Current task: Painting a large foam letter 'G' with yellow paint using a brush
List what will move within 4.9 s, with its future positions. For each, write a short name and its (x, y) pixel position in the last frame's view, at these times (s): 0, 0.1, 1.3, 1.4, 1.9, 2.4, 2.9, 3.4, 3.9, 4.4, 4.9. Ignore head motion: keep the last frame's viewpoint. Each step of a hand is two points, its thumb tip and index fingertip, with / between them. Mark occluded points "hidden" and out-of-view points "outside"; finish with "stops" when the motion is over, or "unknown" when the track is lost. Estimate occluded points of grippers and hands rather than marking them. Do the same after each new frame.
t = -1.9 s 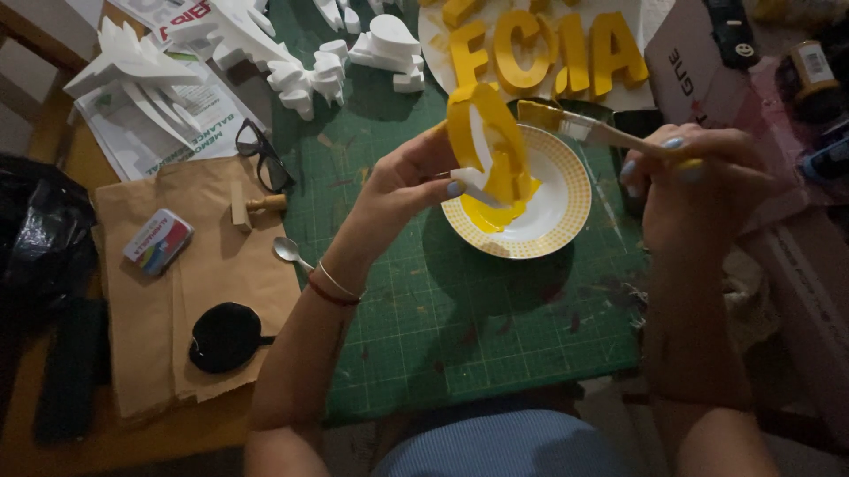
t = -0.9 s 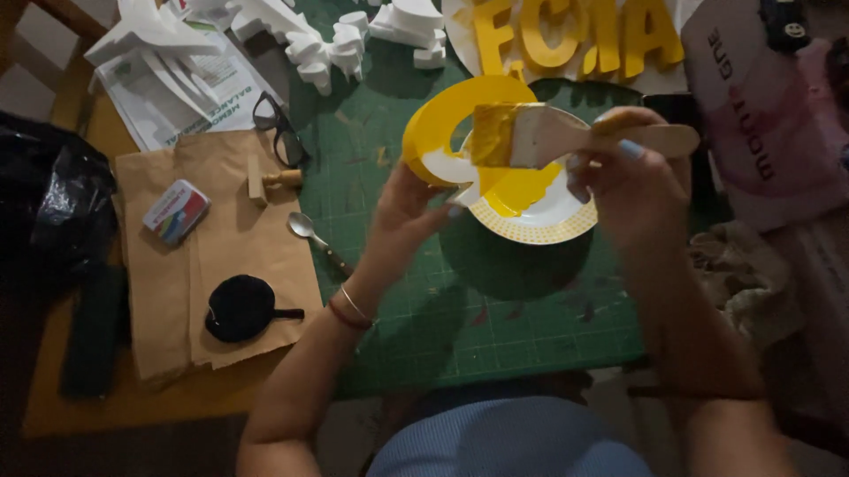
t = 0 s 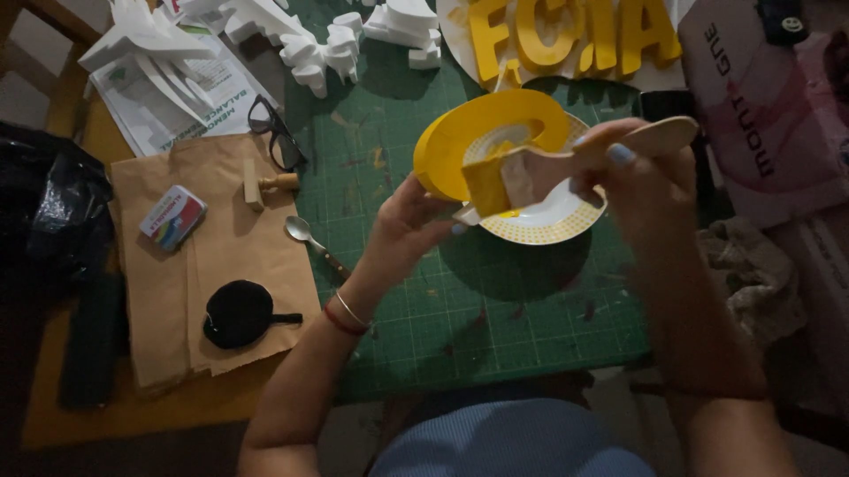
yellow foam letter G: (483, 146) (484, 142) (466, 140) (465, 139) (459, 145) (454, 165) (444, 159) (454, 158) (483, 157) (488, 154) (482, 159)
wooden-handled paintbrush: (573, 162) (561, 165) (569, 161) (570, 164) (578, 171) (544, 211) (576, 204) (549, 215) (600, 130) (607, 105) (617, 144)
left hand: (456, 227)/(452, 173) (455, 224)/(451, 167) (446, 216)/(431, 155) (446, 215)/(429, 155) (449, 217)/(432, 155) (461, 228)/(442, 158) (456, 220)/(421, 144) (458, 227)/(433, 156) (451, 223)/(455, 169) (447, 221)/(455, 174) (431, 202)/(435, 153)
right hand: (616, 149)/(590, 144) (593, 152)/(566, 150) (598, 152)/(577, 147) (603, 161)/(581, 151) (605, 176)/(585, 161) (573, 222)/(548, 213) (604, 208)/(575, 204) (562, 228)/(542, 219) (647, 121)/(632, 117) (649, 98)/(632, 89) (657, 149)/(644, 173)

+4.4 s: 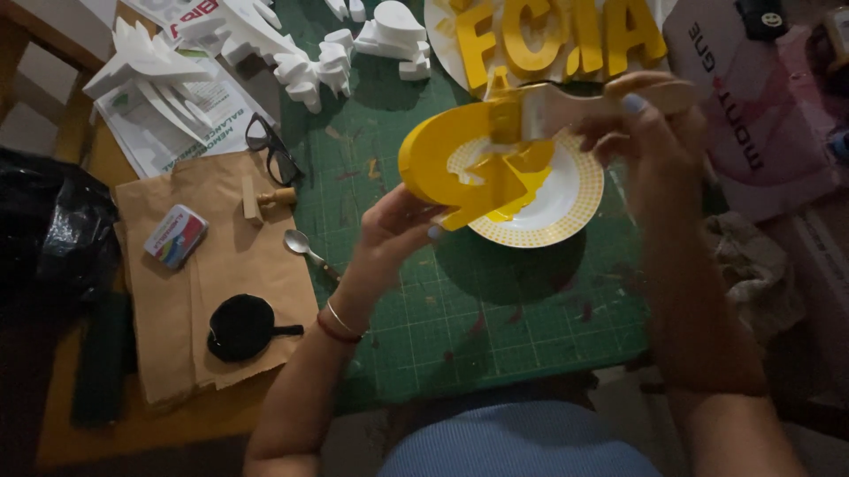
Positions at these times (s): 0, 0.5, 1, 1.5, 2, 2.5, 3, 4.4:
wooden-handled paintbrush: (586, 109) (599, 146) (562, 168) (532, 180) (524, 187) (535, 181) (533, 180) (536, 189)
left hand: (435, 229)/(442, 182) (420, 211)/(422, 163) (423, 215)/(423, 165) (422, 226)/(427, 172) (421, 219)/(424, 168) (422, 218)/(423, 166) (420, 217)/(419, 164) (419, 206)/(436, 169)
right hand: (627, 100)/(609, 92) (637, 150)/(627, 174) (591, 178)/(582, 170) (544, 190)/(534, 184) (529, 190)/(519, 201) (549, 198)/(541, 189) (546, 200)/(535, 198) (556, 213)/(544, 194)

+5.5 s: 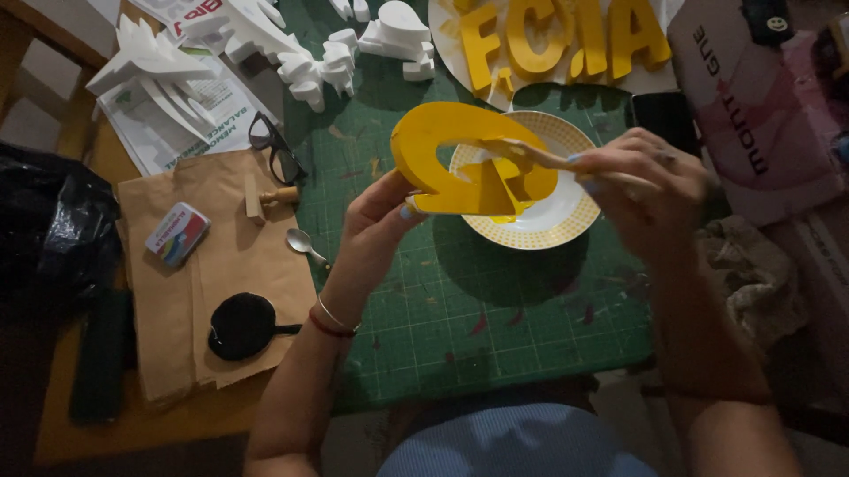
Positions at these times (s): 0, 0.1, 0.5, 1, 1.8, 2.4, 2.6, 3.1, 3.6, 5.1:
yellow foam letter G: (471, 159) (465, 156) (461, 157) (463, 158) (453, 152) (453, 154) (460, 155) (446, 167) (458, 175) (446, 182)
wooden-handled paintbrush: (568, 164) (594, 161) (576, 186) (564, 192) (545, 196) (528, 200) (523, 197) (499, 213) (543, 183) (530, 213)
left hand: (414, 207)/(423, 161) (410, 207)/(418, 159) (421, 219)/(422, 165) (424, 233)/(429, 185) (423, 226)/(419, 168) (423, 224)/(418, 166) (426, 230)/(423, 169) (404, 206)/(417, 174) (428, 223)/(439, 195) (409, 227)/(423, 200)
right hand: (584, 169)/(581, 162) (625, 176)/(615, 174) (604, 195)/(609, 190) (590, 223)/(575, 201) (573, 211)/(574, 206) (550, 218)/(544, 211) (543, 217)/(539, 211) (525, 244)/(515, 243) (587, 170)/(585, 167) (562, 221)/(543, 214)

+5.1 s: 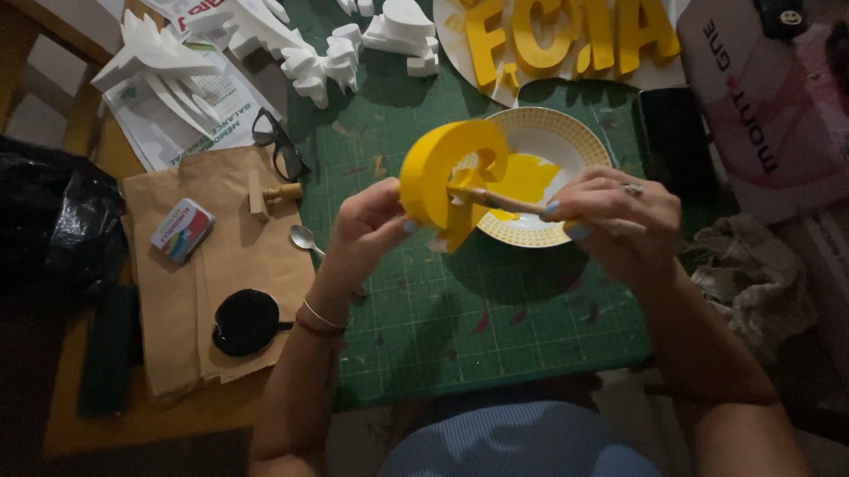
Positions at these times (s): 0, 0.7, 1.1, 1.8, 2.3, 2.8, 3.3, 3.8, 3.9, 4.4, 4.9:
yellow foam letter G: (451, 178) (463, 171) (469, 160) (468, 135) (476, 123) (487, 126) (499, 153) (446, 123) (441, 123) (445, 128) (450, 130)
wooden-handled paintbrush: (537, 209) (499, 221) (494, 221) (571, 193) (573, 184) (537, 204) (537, 203) (551, 164) (540, 166) (525, 199) (537, 192)
left hand: (414, 223)/(428, 196) (436, 234)/(445, 203) (436, 218)/(438, 196) (422, 204)/(417, 180) (423, 212)/(419, 192) (435, 216)/(427, 194) (446, 224)/(440, 196) (404, 200)/(395, 176) (401, 197)/(392, 177) (407, 197)/(394, 178) (414, 200)/(407, 183)
right hand: (569, 218)/(550, 211) (503, 245)/(495, 238) (498, 252)/(484, 241) (597, 195)/(602, 185) (628, 180)/(601, 182) (545, 222)/(544, 214) (541, 212)/(544, 199) (552, 159)/(558, 149) (543, 164)/(537, 156) (517, 202)/(504, 195) (531, 184)/(542, 189)

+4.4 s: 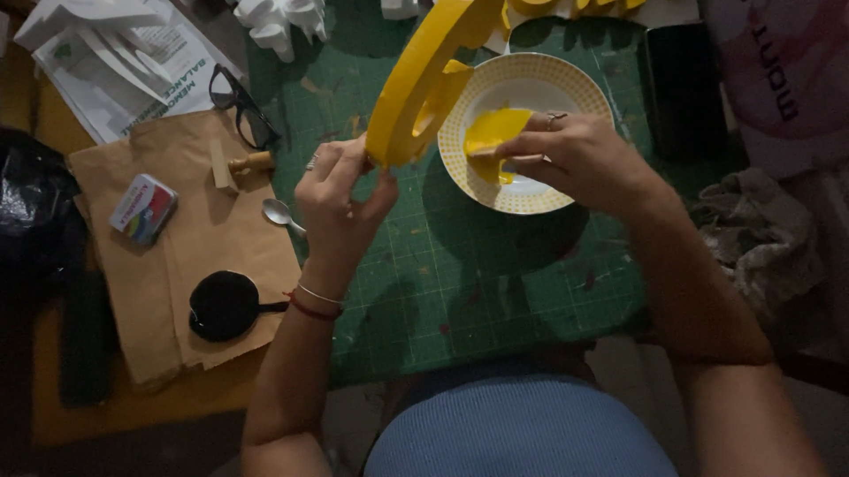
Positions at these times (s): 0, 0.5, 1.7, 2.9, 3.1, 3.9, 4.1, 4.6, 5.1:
yellow foam letter G: (427, 77) (433, 78) (448, 70) (461, 83) (449, 76) (438, 75) (441, 74) (460, 87) (437, 72)
wooden-handled paintbrush: (520, 156) (533, 148) (539, 138) (508, 170) (517, 168) (511, 148) (510, 145) (487, 170) (504, 164)
left hand: (388, 160)/(372, 138) (396, 163)/(387, 144) (395, 158)/(387, 137) (409, 167)/(390, 140) (405, 164)/(385, 140) (392, 159)/(382, 137) (398, 163)/(387, 141) (422, 174)/(399, 147) (400, 162)/(380, 145)
right hand: (511, 161)/(497, 153) (526, 139)/(539, 145) (552, 148)/(548, 142) (503, 193)/(497, 178) (526, 180)/(513, 180) (518, 168)/(509, 153) (519, 165)/(506, 150) (479, 186)/(474, 169) (502, 179)/(498, 171)

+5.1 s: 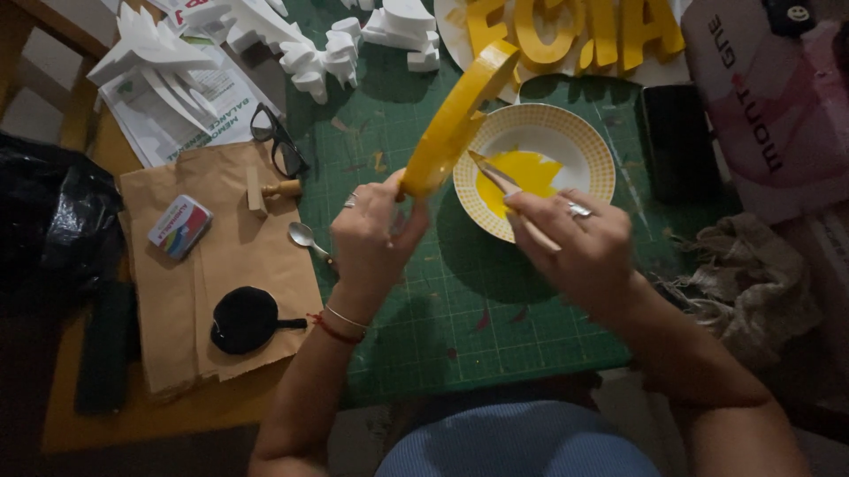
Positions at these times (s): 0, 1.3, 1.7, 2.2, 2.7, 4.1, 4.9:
yellow foam letter G: (458, 119) (454, 107) (457, 113) (459, 113) (473, 122) (463, 96) (464, 94)
wooden-handled paintbrush: (515, 199) (522, 180) (527, 177) (515, 187) (498, 202) (505, 213) (545, 167)
left hand: (421, 195)/(403, 179) (411, 190)/(399, 172) (413, 189)/(407, 170) (420, 192)/(414, 174) (433, 208)/(417, 184) (418, 191)/(400, 169) (414, 190)/(404, 174)
right hand: (513, 212)/(509, 205) (525, 198)/(520, 181) (538, 188)/(530, 170) (520, 208)/(514, 185) (496, 219)/(485, 203) (510, 235)/(501, 224) (572, 186)/(556, 172)

